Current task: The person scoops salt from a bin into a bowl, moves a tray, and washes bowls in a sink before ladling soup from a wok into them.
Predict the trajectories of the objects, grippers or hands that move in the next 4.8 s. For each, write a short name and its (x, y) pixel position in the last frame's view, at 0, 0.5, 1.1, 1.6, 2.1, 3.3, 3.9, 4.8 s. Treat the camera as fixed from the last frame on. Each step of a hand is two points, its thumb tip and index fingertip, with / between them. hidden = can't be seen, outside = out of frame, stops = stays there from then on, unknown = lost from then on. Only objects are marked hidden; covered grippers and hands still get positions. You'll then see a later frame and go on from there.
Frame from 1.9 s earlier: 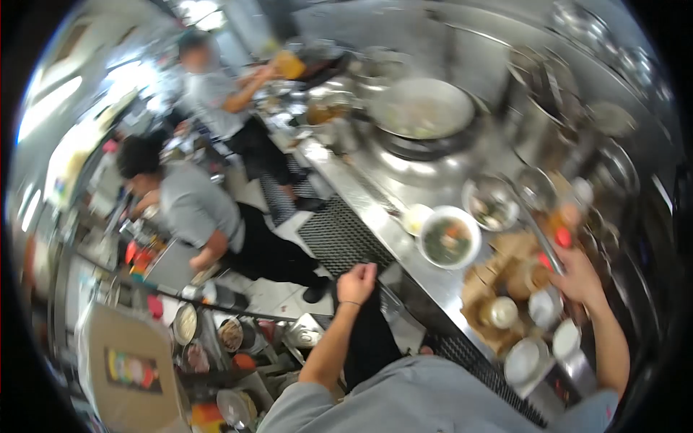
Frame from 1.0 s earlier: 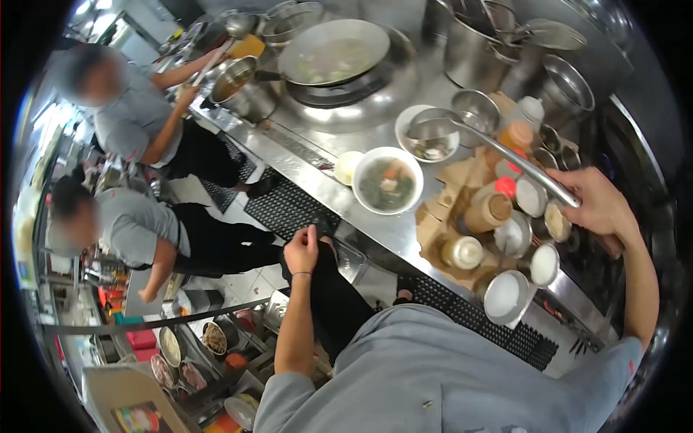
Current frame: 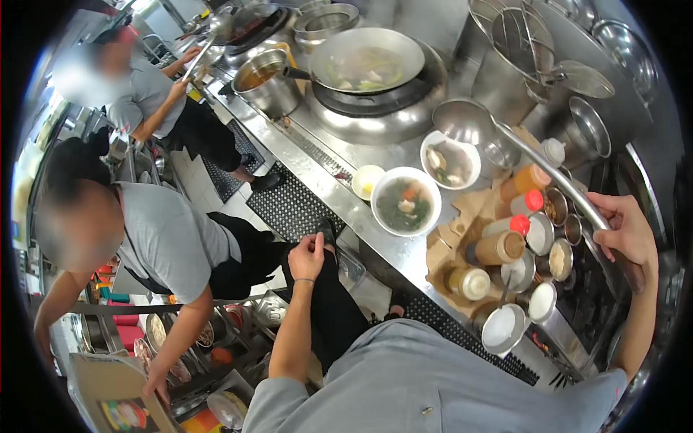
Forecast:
long steel ladle with wooden handle: (524, 148) (424, 53) (394, 41) (393, 40) (384, 57) (385, 62) (386, 63) (378, 59)
left hand: (321, 235)/(316, 240) (319, 235)/(316, 240) (301, 231)/(301, 235) (308, 222)/(306, 227) (309, 219)/(308, 226) (187, 104)/(180, 99) (245, 149)/(217, 139) (141, 198)/(108, 186)
right hand: (600, 240)/(584, 199) (457, 90)/(447, 73) (418, 67)/(411, 58) (420, 66)/(414, 59) (411, 78)/(401, 60) (430, 84)/(413, 69) (429, 85)/(410, 70) (421, 84)/(408, 70)

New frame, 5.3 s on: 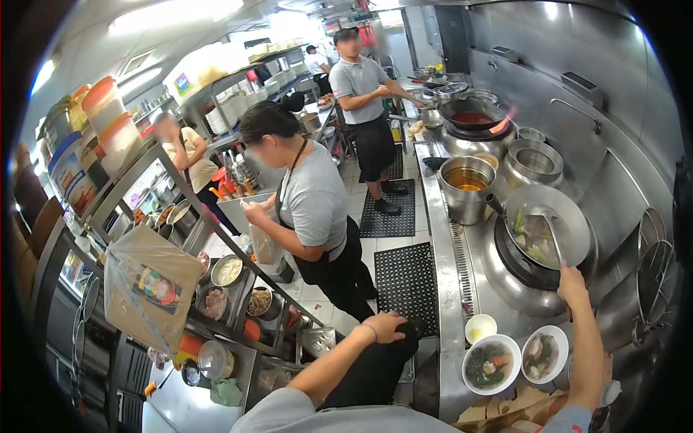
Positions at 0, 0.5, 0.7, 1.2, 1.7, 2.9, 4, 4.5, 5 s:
long steel ladle with wooden handle: (556, 240) (555, 242) (555, 247) (555, 248) (551, 245) (560, 271) (552, 257) (549, 257) (563, 257)
left hand: (403, 337)/(405, 321) (409, 350)/(402, 332) (404, 348)/(396, 333) (400, 339)/(392, 328) (396, 337)/(390, 326) (410, 333)/(404, 323) (409, 327)/(403, 320) stops
right hand: (565, 285)/(567, 263) (564, 287)/(566, 267) (562, 284)/(563, 267) (561, 287)/(563, 272) (559, 289)/(562, 271) (565, 319)/(571, 295) (548, 291)/(548, 284) (548, 276)/(549, 280) (576, 262)/(575, 269)

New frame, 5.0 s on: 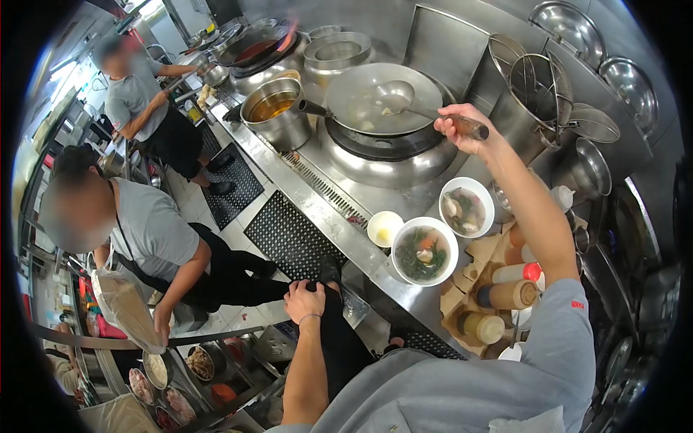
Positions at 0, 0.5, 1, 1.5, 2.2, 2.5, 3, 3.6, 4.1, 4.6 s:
long steel ladle with wooden handle: (423, 113) (471, 106) (552, 212) (540, 263) (535, 254) (536, 238) (554, 225) (470, 121) (429, 105) (416, 108)
right hand: (441, 109)/(445, 117) (504, 103)/(502, 115) (591, 227)/(586, 244) (573, 281)/(569, 286) (551, 299)/(543, 282) (552, 303)/(553, 271) (589, 283)/(573, 259) (491, 158)/(490, 136) (438, 137)/(438, 136) (433, 121)/(430, 120)

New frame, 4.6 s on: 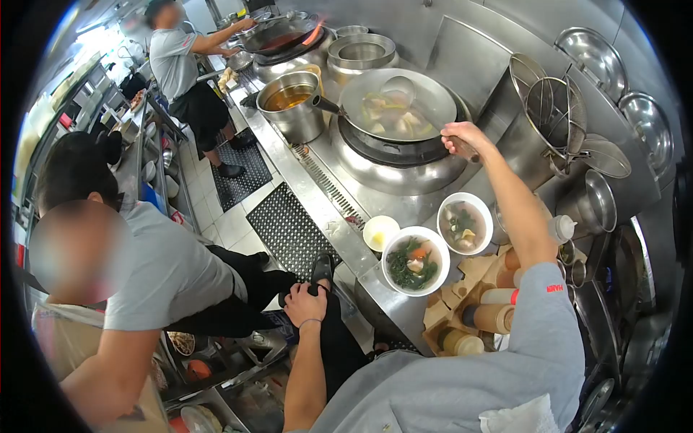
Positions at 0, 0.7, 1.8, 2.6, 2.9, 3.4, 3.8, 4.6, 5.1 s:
long steel ladle with wooden handle: (427, 117) (442, 103) (438, 119) (434, 112) (447, 113) (496, 175) (500, 268) (506, 296) (518, 241)
right hand: (442, 132)/(439, 131) (456, 130)/(456, 114) (445, 123)/(449, 128) (442, 121)/(443, 123) (463, 115)/(465, 118) (545, 198)/(536, 202) (554, 308)/(531, 291) (549, 347)/(535, 324) (569, 278)/(547, 265)

